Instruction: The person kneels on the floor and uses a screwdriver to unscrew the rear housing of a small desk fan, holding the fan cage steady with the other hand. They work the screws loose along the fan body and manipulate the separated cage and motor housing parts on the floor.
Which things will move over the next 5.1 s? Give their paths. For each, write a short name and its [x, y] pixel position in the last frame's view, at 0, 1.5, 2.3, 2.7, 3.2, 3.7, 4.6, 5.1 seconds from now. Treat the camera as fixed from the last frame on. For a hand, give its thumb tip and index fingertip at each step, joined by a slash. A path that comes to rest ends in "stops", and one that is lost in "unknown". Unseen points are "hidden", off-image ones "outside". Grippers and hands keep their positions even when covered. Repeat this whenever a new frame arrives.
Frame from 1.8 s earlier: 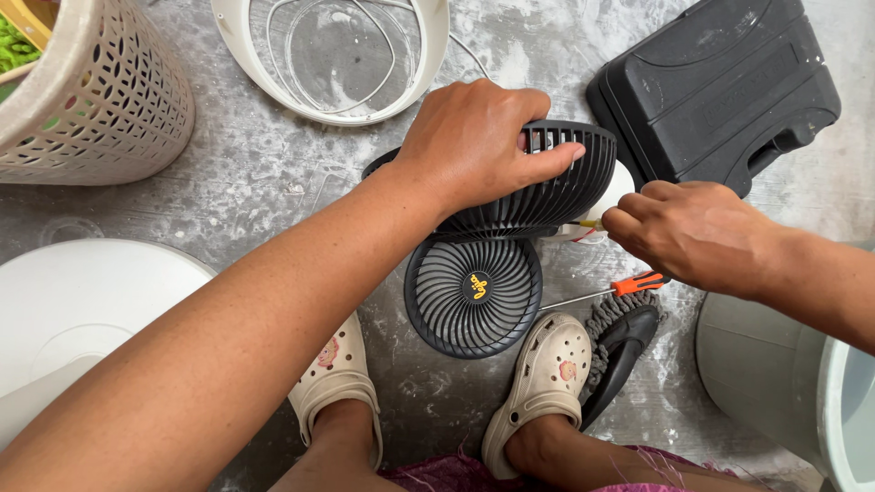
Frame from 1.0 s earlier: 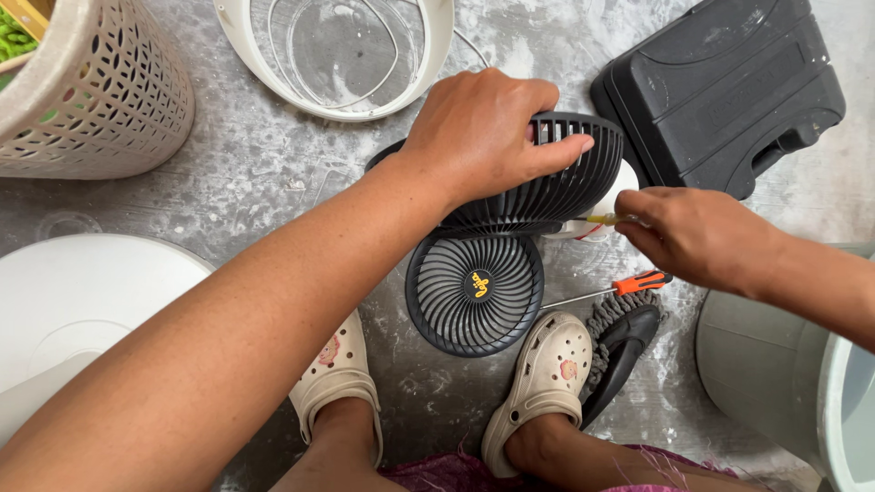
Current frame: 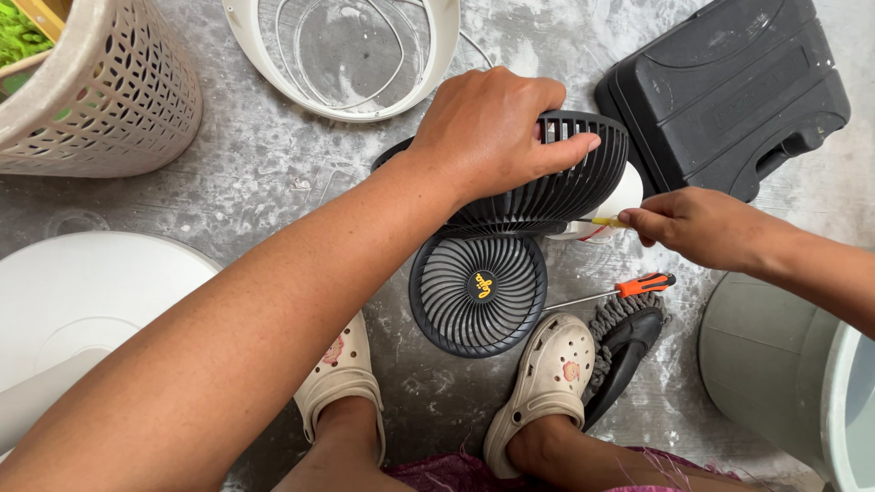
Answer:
small yellow and clear screwdriver: [612, 223] [602, 222] [623, 211] [599, 215] [575, 222] [574, 235] [573, 230] [579, 234]
desk fan body with black cage and white housing: [544, 179] [544, 178] [544, 177] [528, 184] [519, 203] [520, 202] [523, 203] [526, 206]
left hand: [589, 143]/[532, 131] [590, 143]/[537, 129] [590, 143]/[535, 129] [552, 156]/[494, 144] [509, 175]/[460, 166] [508, 174]/[457, 166] [517, 175]/[462, 170] [522, 181]/[470, 173]
right hand: [622, 214]/[641, 238] [630, 241]/[628, 226] [650, 202]/[647, 208] [613, 210]/[605, 213] [577, 225]/[582, 226] [579, 252]/[594, 237] [584, 227]/[597, 226] [595, 236]/[615, 235]

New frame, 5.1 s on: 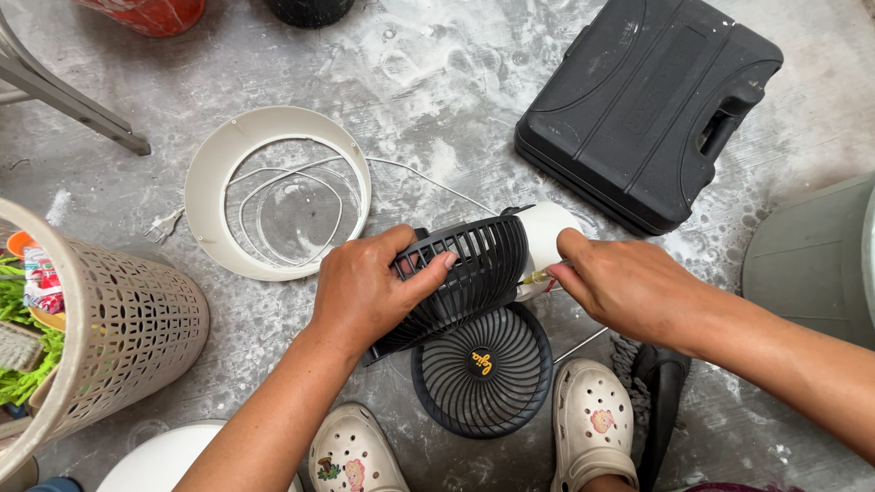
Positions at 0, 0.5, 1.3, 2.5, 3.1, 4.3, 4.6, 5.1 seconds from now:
small yellow and clear screwdriver: [539, 276] [539, 280] [538, 270] [553, 265] [545, 279] [551, 263] [562, 268] [536, 283]
right hand: [551, 273]/[575, 263] [553, 292]/[562, 274] [552, 263]/[563, 254] [563, 252]/[584, 250] [559, 289]/[572, 272] [569, 237]/[574, 250] [571, 259]/[582, 275] [595, 293]/[566, 287]

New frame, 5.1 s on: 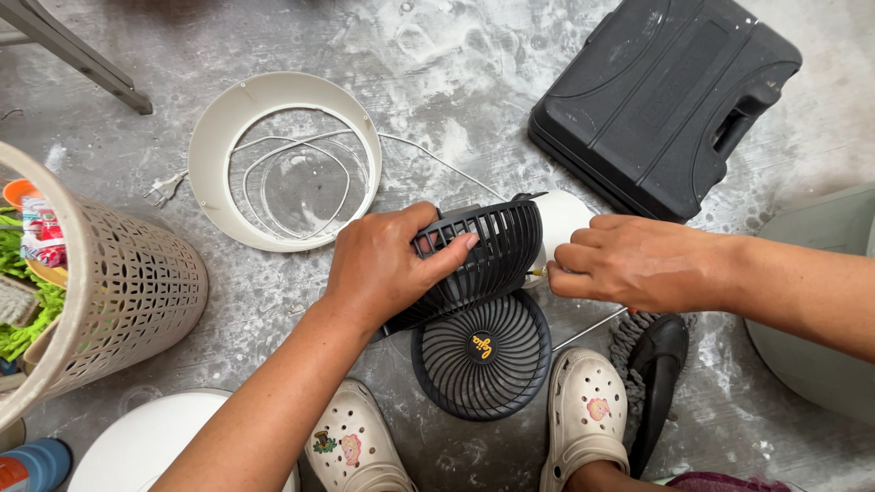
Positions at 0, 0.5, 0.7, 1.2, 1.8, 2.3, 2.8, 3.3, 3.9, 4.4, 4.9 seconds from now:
small yellow and clear screwdriver: [540, 272] [579, 256] [580, 257] [579, 250] [579, 253] [577, 249] [566, 253] [589, 253] [584, 246] [576, 249] [597, 242]
desk fan body with black cage and white housing: [481, 257] [484, 250] [485, 248] [489, 251] [492, 250] [494, 248] [494, 245] [495, 243] stops
left hand: [471, 242]/[427, 247] [487, 228]/[443, 232] [493, 223]/[453, 224] [505, 225]/[466, 226] [514, 222]/[474, 223] [515, 220]/[477, 216] [513, 217]/[474, 221] [516, 214]/[477, 218] [517, 209]/[477, 216] [520, 215]/[478, 220] [521, 206]/[476, 215]
right hand: [599, 286]/[570, 278] [587, 240]/[608, 257] [587, 258]/[612, 271] [595, 263]/[590, 242] [593, 258]/[621, 254] [599, 261]/[590, 243] [608, 261]/[579, 245] [599, 256]/[626, 268] [597, 252]/[617, 239] [595, 258]/[598, 243] [598, 249]/[612, 241]

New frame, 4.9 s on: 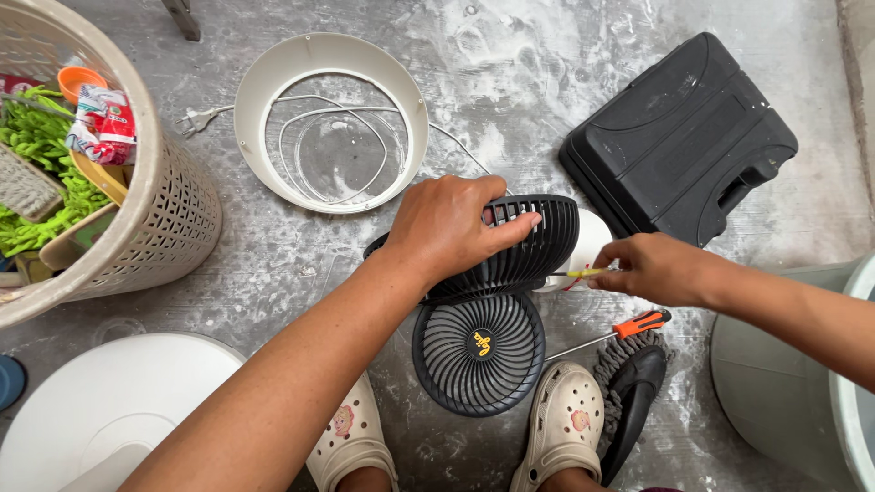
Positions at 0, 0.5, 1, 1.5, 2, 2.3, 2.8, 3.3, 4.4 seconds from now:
small yellow and clear screwdriver: [587, 273] [594, 275] [585, 266] [545, 282] [548, 292] [548, 288] [551, 280] [564, 268] [565, 269]
desk fan body with black cage and white housing: [503, 247] [507, 246] [505, 248] [492, 261] [488, 269] [491, 266] [494, 265] stops
left hand: [534, 222]/[486, 222] [540, 218]/[491, 220] [526, 226]/[481, 225] [480, 245]/[435, 241] [468, 252]/[426, 248] [471, 249]/[428, 245] [476, 250]/[431, 248] [482, 248]/[437, 246] [485, 248]/[442, 244]
right hand: [588, 281]/[599, 276] [610, 268]/[611, 289] [604, 247]/[603, 266] [563, 268]/[564, 294] [557, 304]/[570, 304] [563, 300]/[569, 285] [568, 289]/[568, 279] [560, 268]/[565, 270] [567, 277]/[558, 248]

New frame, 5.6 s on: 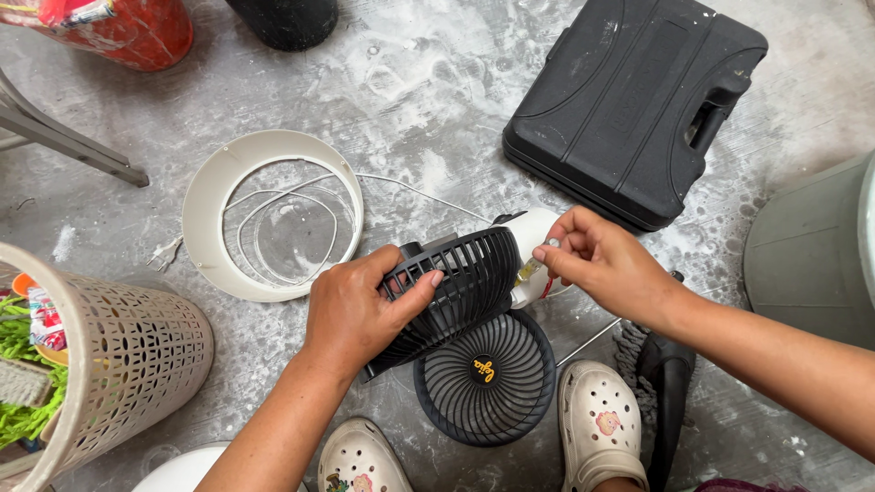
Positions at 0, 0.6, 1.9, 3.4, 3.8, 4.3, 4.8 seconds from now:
small yellow and clear screwdriver: [532, 265] [528, 275] [526, 282] [530, 274] [525, 278] stops
right hand: [538, 252]/[545, 250] [539, 285]/[540, 263] [538, 283]/[544, 275] [548, 271]/[535, 265] [537, 269]/[546, 268] [547, 287]/[542, 261] [540, 289]/[550, 277]

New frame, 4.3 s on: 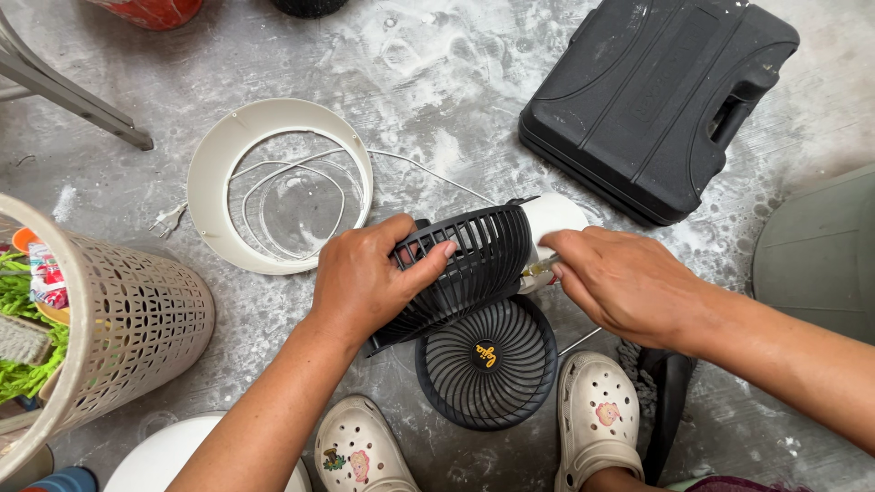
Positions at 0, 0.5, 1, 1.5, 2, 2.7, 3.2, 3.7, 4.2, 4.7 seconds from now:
small yellow and clear screwdriver: [536, 268] [535, 271] [538, 271] [540, 272] [549, 265] [544, 271] [557, 268] [547, 276] [583, 247] [604, 243]
desk fan body with black cage and white housing: [470, 267] [472, 268] [471, 265] [473, 267] [473, 266] [474, 266] [476, 266] [477, 265] [482, 257] [506, 247]
left hand: [450, 248]/[406, 258] [454, 253]/[413, 262] [453, 247]/[412, 257] [455, 253]/[414, 261] [456, 252]/[413, 262] [456, 252]/[414, 264] [456, 251]/[414, 260] [460, 248]/[417, 258] [497, 227]/[460, 226] [528, 209]/[491, 209]
right hand: [557, 275]/[553, 249] [549, 277]/[559, 265] [549, 285]/[548, 251] [564, 282]/[558, 270] [562, 249]/[565, 244] [563, 286]/[567, 271] [569, 253]/[591, 257] [563, 291]/[572, 273] [603, 245]/[615, 233] [654, 247]/[638, 229]

